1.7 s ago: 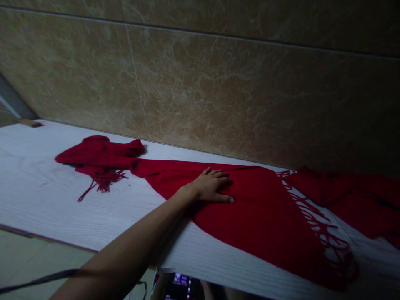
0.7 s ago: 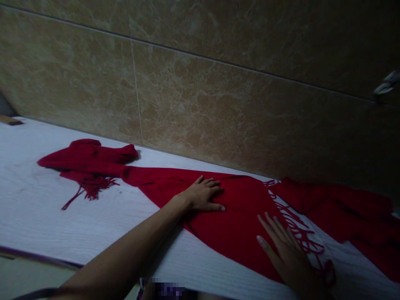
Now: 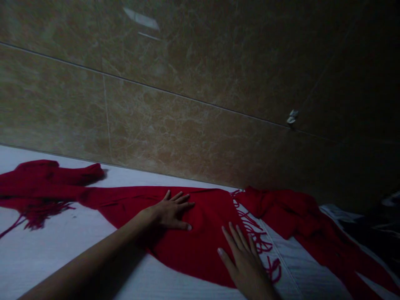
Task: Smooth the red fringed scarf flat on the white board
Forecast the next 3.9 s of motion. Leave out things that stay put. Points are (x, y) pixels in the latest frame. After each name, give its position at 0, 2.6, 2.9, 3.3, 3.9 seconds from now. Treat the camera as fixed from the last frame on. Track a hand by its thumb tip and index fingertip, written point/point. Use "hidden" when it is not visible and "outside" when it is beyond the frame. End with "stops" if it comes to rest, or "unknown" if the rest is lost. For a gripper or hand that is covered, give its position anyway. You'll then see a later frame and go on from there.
red fringed scarf: (128, 203) (128, 203) (102, 203) (124, 202) (130, 207)
left hand: (193, 231)/(196, 204) outside/(2, 201) (29, 201)/(24, 207) outside (104, 214)/(106, 211)
right hand: (221, 249)/(223, 228) (147, 240)/(142, 234) (131, 221)/(133, 212) (157, 220)/(150, 216) (129, 241)/(121, 242)

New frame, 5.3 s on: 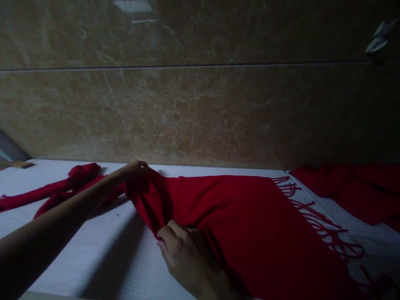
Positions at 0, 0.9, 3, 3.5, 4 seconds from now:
red fringed scarf: (188, 204) (188, 214) (173, 220) (189, 205) (189, 213)
right hand: (160, 244)/(159, 243) (237, 194)/(234, 183) (113, 269)/(107, 268) (135, 239)/(128, 225) (235, 193)/(236, 181)

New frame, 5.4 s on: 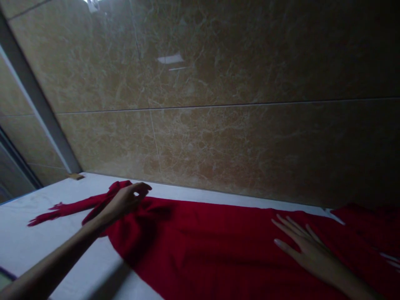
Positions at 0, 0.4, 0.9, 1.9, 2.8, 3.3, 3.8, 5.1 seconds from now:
red fringed scarf: (194, 243) (200, 238) (201, 243) (194, 240) (187, 239) (182, 237) (185, 239) (187, 254)
left hand: (143, 194)/(147, 193) (168, 197)/(170, 194) (160, 233)/(164, 209) (145, 201)/(151, 197) (146, 200)/(147, 196) (99, 215)/(90, 223) (148, 209)/(151, 205) (168, 205)/(166, 195)
right hand: (274, 242)/(270, 221) (275, 233)/(272, 217) (279, 235)/(279, 218) (286, 223)/(286, 211) (281, 231)/(280, 216) (251, 222)/(250, 208) (281, 228)/(277, 216) (279, 232)/(277, 217)

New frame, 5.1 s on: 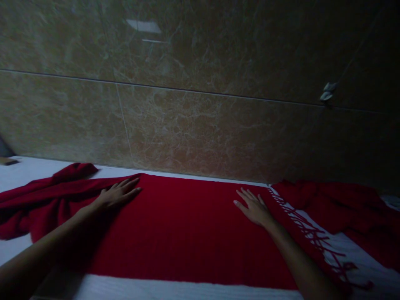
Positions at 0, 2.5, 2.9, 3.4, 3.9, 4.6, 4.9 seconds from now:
red fringed scarf: (159, 227) (172, 203) stops
right hand: (235, 202)/(236, 191) (247, 193)/(251, 186) (242, 193)/(246, 185) (242, 194)/(246, 186) (242, 194)/(247, 186) (244, 195)/(249, 187) (242, 191)/(247, 183)

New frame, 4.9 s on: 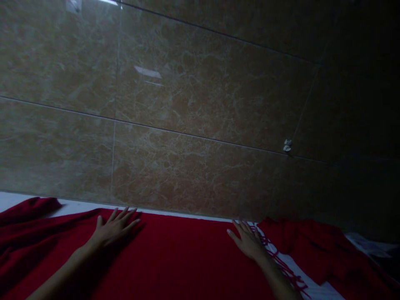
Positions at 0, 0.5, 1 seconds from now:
right hand: (228, 232)/(233, 222) (231, 238)/(235, 227) (227, 240)/(229, 228)

